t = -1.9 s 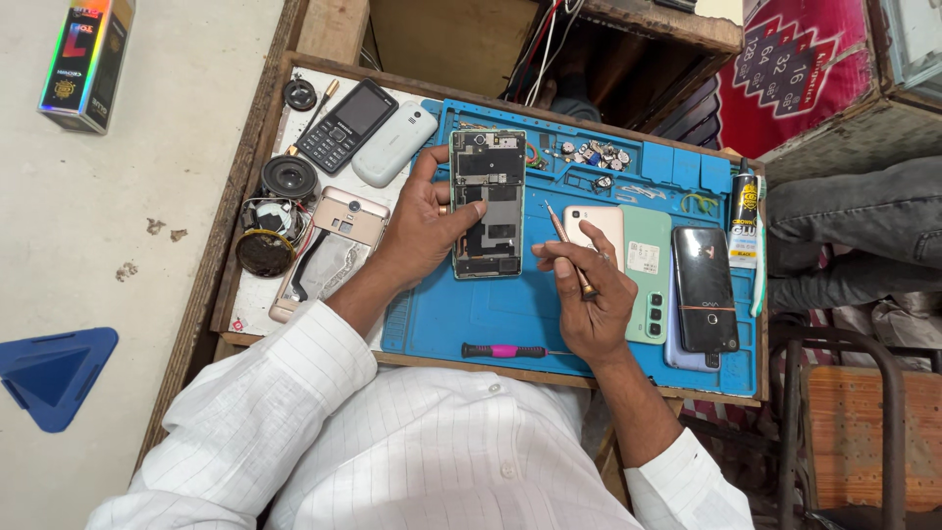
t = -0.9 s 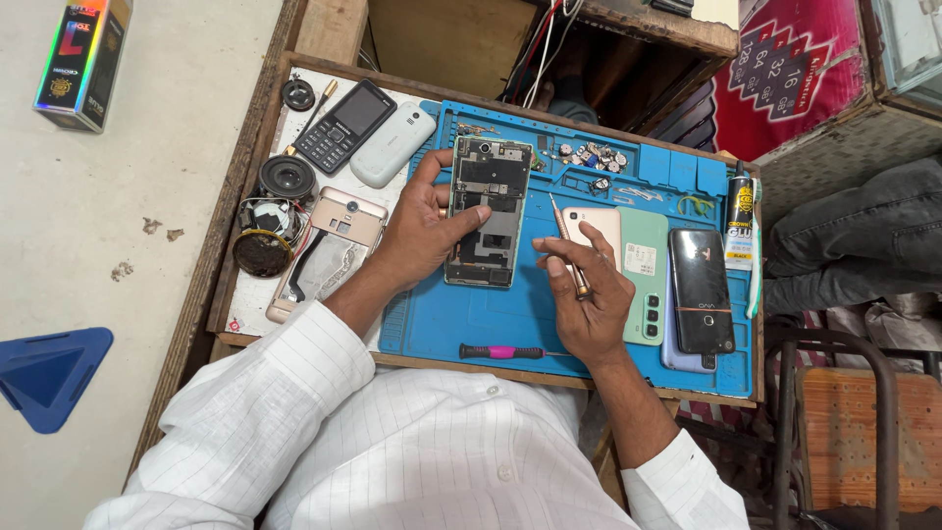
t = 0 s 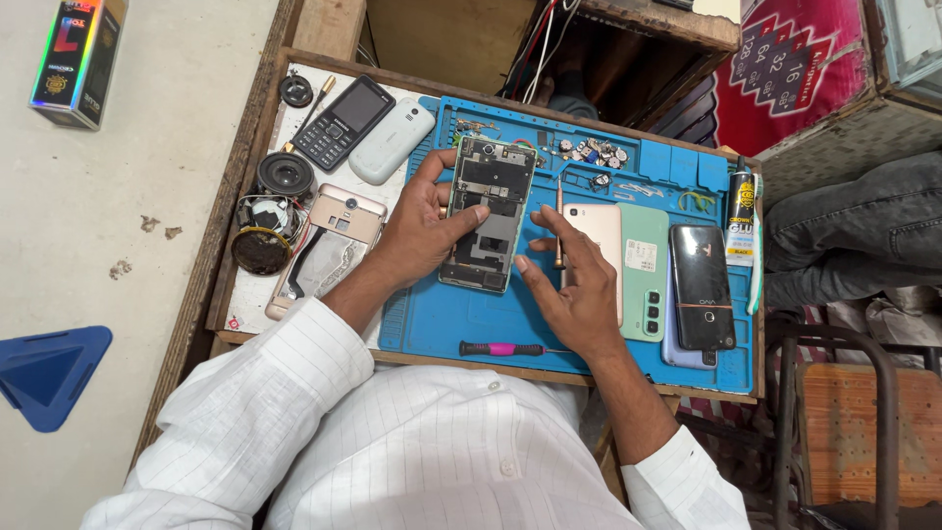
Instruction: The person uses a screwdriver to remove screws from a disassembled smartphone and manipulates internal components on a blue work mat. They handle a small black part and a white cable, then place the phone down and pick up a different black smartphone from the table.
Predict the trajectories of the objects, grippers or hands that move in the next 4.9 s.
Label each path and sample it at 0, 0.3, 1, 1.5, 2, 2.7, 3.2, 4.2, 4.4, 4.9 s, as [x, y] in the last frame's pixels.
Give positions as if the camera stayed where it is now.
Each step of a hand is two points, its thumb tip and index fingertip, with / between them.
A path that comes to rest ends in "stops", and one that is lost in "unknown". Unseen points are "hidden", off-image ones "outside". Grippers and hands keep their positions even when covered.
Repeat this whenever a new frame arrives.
copper-colored precision screwdriver: [559, 227] [543, 229] [540, 230] [540, 260] [536, 262] [546, 272] [545, 271] stops
left hand: [485, 211]/[474, 160] [484, 209]/[474, 161] [483, 210]/[458, 122] [483, 210]/[458, 123] [479, 201]/[451, 125] [481, 186]/[451, 113] [477, 189]/[452, 112] [476, 202]/[454, 116] stops
right hand: [520, 264]/[546, 208] [506, 274]/[529, 215] [490, 302]/[525, 214] [498, 300]/[519, 273] [499, 300]/[514, 276] [521, 275]/[522, 280] [523, 268]/[519, 280] [515, 275]/[517, 284] stops

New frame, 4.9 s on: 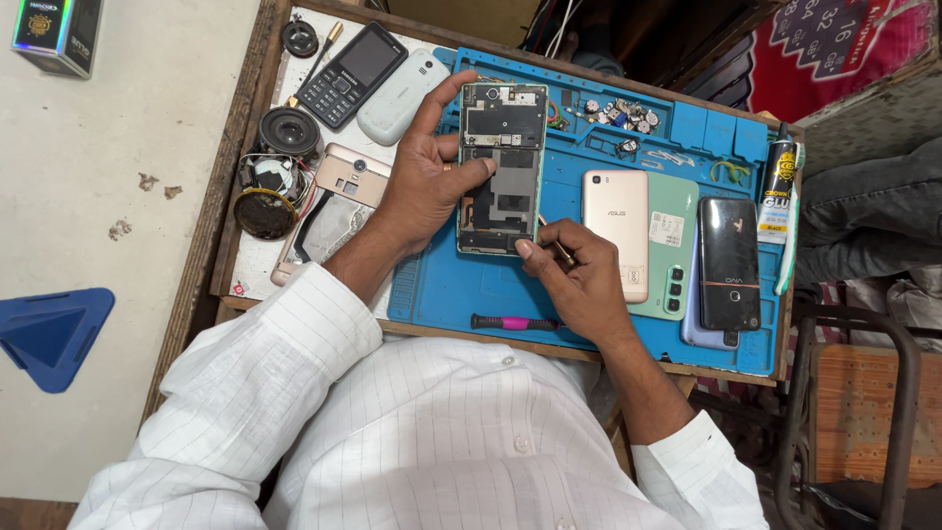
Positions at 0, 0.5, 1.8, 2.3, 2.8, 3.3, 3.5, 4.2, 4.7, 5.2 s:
disassembled smartphone with exposed internals: [500, 169] [506, 166] [509, 172] [509, 172] [501, 174] [505, 172] [511, 169] [512, 166] [529, 183] [530, 182]
copper-colored precision screwdriver: [553, 241] [555, 213] [555, 234] [555, 234] [554, 211] [559, 207] [565, 203] [616, 203] [567, 229] [567, 227]
left hand: [491, 167]/[470, 70] [494, 166]/[468, 68] [506, 174]/[480, 76] [504, 170]/[481, 77] [500, 170]/[471, 84] [502, 177]/[474, 78] [504, 192]/[477, 74] [502, 186]/[473, 72] [509, 222]/[504, 91] [510, 219]/[504, 92]
right hand: [524, 247]/[529, 254] [527, 239]/[531, 213] [509, 263]/[524, 215] [507, 263]/[522, 217] [509, 262]/[532, 204] [513, 260]/[538, 199] [518, 256]/[547, 193] [589, 226]/[595, 193] [567, 232]/[560, 218] [566, 230]/[561, 216]

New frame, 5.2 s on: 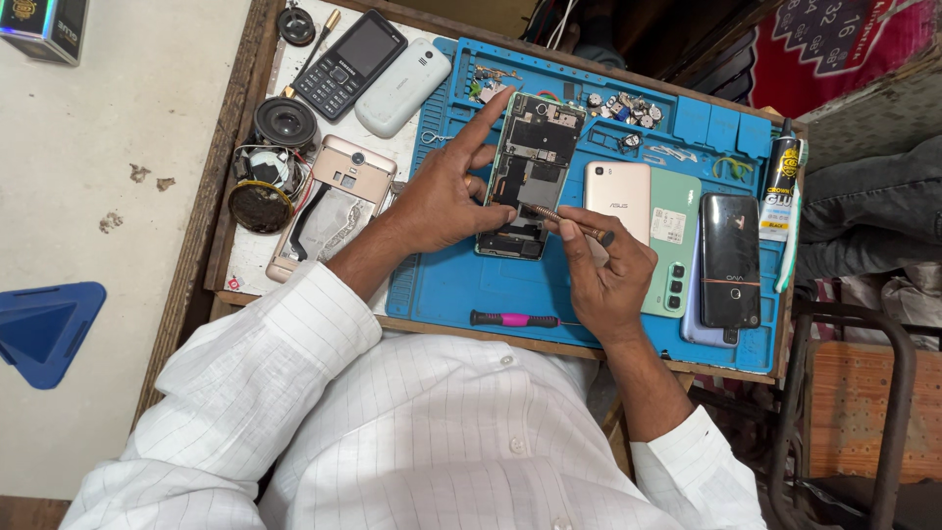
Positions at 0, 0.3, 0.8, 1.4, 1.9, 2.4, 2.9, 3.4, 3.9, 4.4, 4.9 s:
copper-colored precision screwdriver: [567, 222] [563, 222] [562, 209] [562, 220] [563, 221] [550, 229] [572, 217] [561, 217] [578, 204] [572, 200] [570, 196]
left hand: [509, 214]/[505, 84] [509, 215]/[505, 84] [496, 210]/[503, 85] [500, 196]/[499, 86] [501, 198]/[503, 88] [503, 195]/[490, 92] [508, 197]/[500, 91] [510, 194]/[506, 109] [514, 195]/[515, 135] [513, 190]/[509, 149] [509, 184]/[500, 113]
right hand: [566, 225]/[561, 211] [560, 224]/[559, 212] [560, 209]/[557, 199] [565, 222]/[560, 212] [563, 222]/[558, 213] [548, 233]/[546, 223] [569, 224]/[570, 210] [559, 228]/[559, 212] [589, 208]/[576, 194] [588, 203]/[571, 194] [587, 198]/[570, 189]

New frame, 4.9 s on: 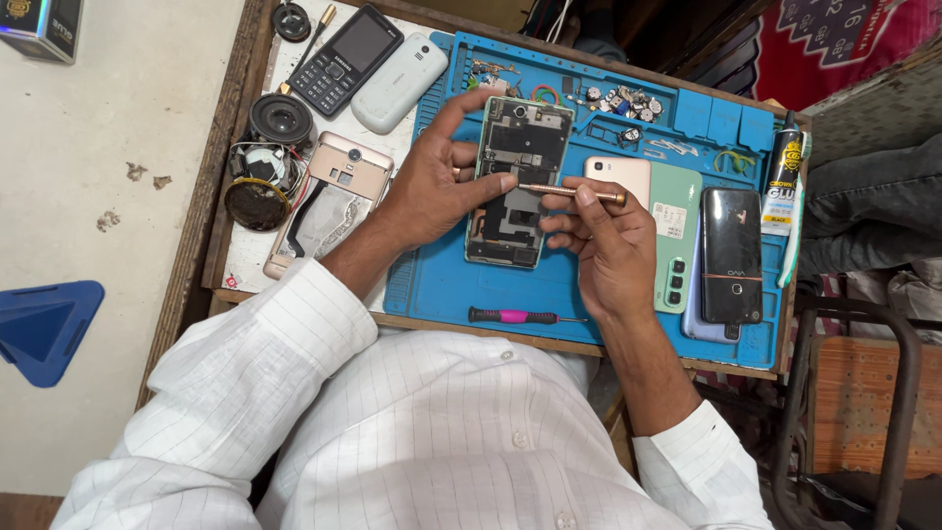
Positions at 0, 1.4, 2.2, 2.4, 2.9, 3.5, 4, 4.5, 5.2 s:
disassembled smartphone with exposed internals: [518, 181] [515, 187] [520, 184] [514, 183] [511, 185] [505, 181] [484, 172] [493, 187] [499, 204]
copper-colored precision screwdriver: [570, 191] [566, 194] [617, 191] [638, 183] [594, 194] [576, 199] [541, 206] [538, 224] [567, 238]
left hand: [508, 179]/[499, 108] [504, 200]/[516, 180] [505, 199]/[519, 182] [501, 189]/[513, 155] [500, 187]/[499, 111] [499, 179]/[486, 79] [485, 161]/[462, 79] [497, 172]/[483, 94] [500, 187]/[489, 114]
right hand: [587, 193]/[570, 185] [584, 194]/[566, 188] [630, 192]/[612, 186] [656, 193]/[642, 175] [573, 216]/[567, 199] [541, 229]/[550, 198] [512, 243]/[525, 216] [525, 265]/[533, 231] outside/[476, 481]

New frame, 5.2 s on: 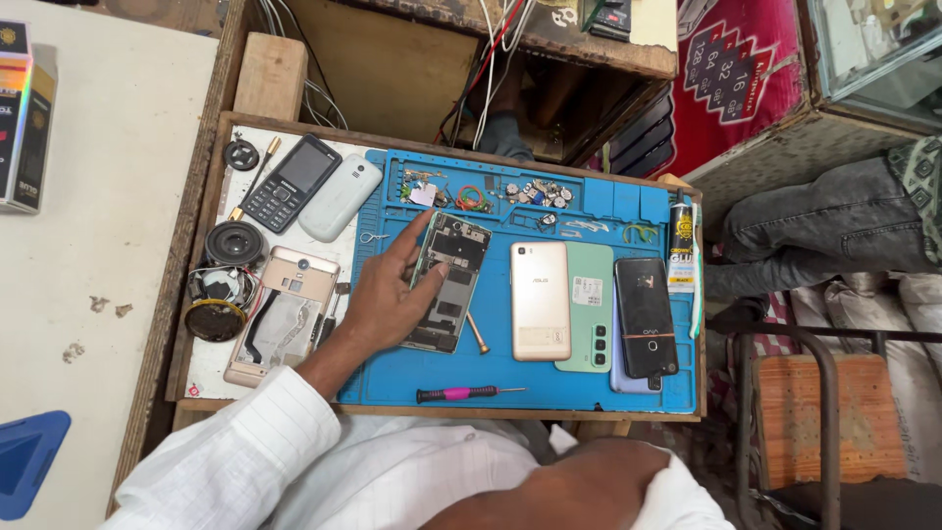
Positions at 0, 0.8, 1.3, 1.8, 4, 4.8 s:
disassembled smartphone with exposed internals: [445, 283] [417, 269] [430, 265] [485, 229] [426, 264] [451, 277]
left hand: [444, 269]/[429, 205] [414, 255]/[402, 203] [427, 249]/[416, 204] [473, 222]/[448, 150] [435, 176]/[479, 220] [448, 166]/[518, 231]
right hand: outside outside [499, 435]/[615, 514] [493, 269]/[524, 205] outside [529, 311]/[528, 287]

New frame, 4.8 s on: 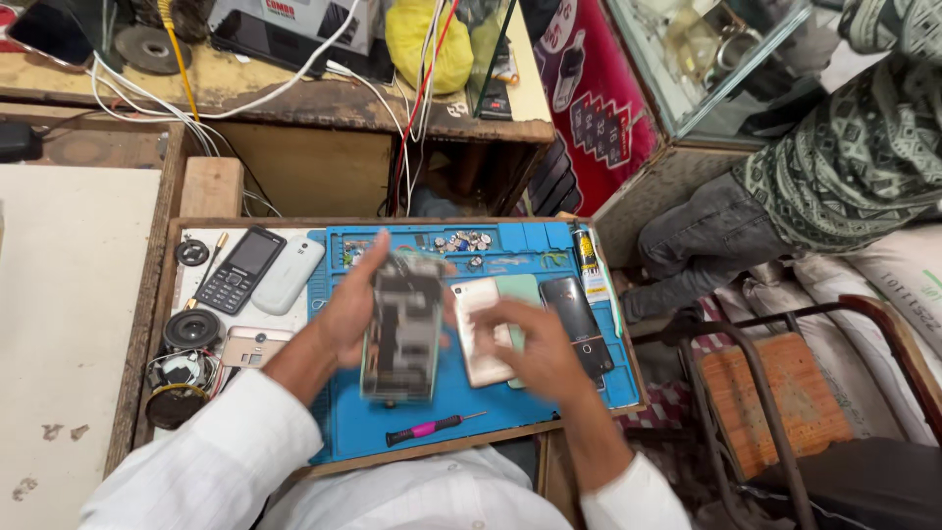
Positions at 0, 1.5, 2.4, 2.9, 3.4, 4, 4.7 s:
disassembled smartphone with exposed internals: [403, 327] [354, 275] [351, 267] [367, 288] [400, 341] [399, 339] [397, 330]
copper-colored precision screwdriver: [447, 366] [447, 366] [394, 379] [418, 351] [472, 300] [457, 314] [451, 320]
left hand: [382, 230]/[455, 275] [348, 244]/[345, 232] [354, 261]/[310, 201] [382, 278]/[335, 213] [416, 336]/[388, 275] [415, 331]/[385, 272] [405, 320]/[377, 267]
right hand: [480, 345]/[474, 324] [474, 315]/[470, 295] [428, 380]/[407, 370] [442, 360]/[438, 346] [508, 296]/[506, 288] [483, 307]/[485, 298] [481, 309]/[479, 303]

